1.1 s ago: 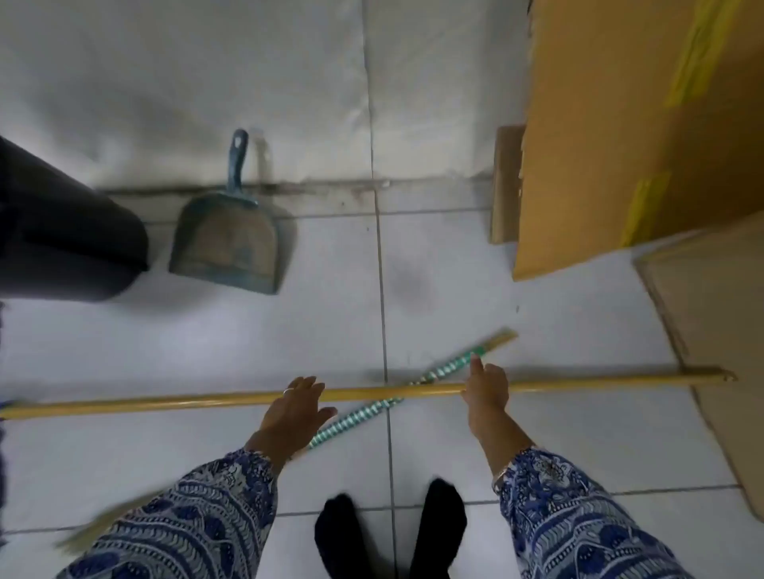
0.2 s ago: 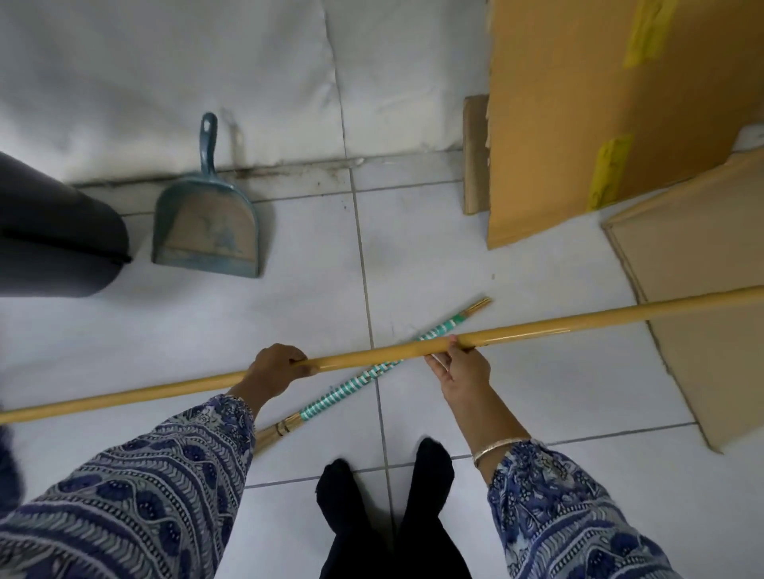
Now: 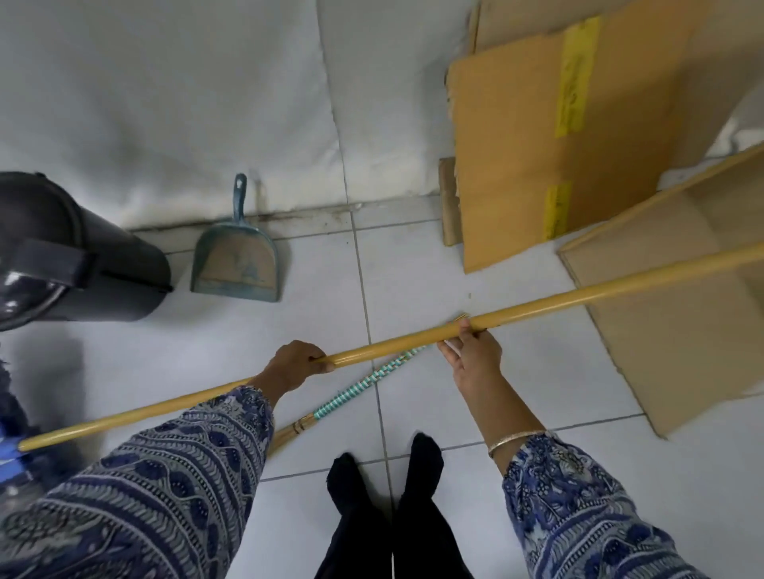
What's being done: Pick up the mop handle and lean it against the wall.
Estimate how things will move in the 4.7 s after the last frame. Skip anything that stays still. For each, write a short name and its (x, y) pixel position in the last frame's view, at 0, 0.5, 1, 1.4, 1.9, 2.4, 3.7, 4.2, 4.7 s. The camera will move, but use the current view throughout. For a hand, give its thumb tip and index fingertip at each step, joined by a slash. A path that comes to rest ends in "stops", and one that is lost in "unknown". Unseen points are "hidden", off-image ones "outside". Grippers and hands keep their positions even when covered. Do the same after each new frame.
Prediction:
left hand: (335, 365)/(326, 369) (669, 55)/(519, 192) unknown

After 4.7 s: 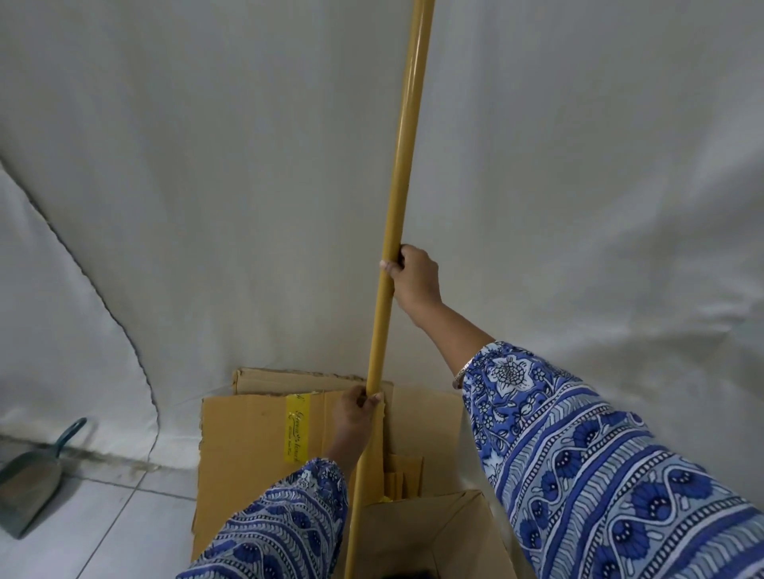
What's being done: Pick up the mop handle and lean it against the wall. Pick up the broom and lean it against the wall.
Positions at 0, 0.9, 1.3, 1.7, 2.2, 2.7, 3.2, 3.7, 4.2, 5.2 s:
blue flat mop with long yellow handle: (381, 332) (381, 328) outside stops
left hand: (377, 392)/(376, 397) (346, 376)/(343, 377) (83, 381)/(95, 389) outside outside outside outside outside outside outside
right hand: (385, 258)/(388, 260) (388, 271)/(415, 256) (191, 303)/(227, 285) outside/(8, 415) (17, 559)/(1, 561) outside outside outside outside (492, 533)/(496, 526)

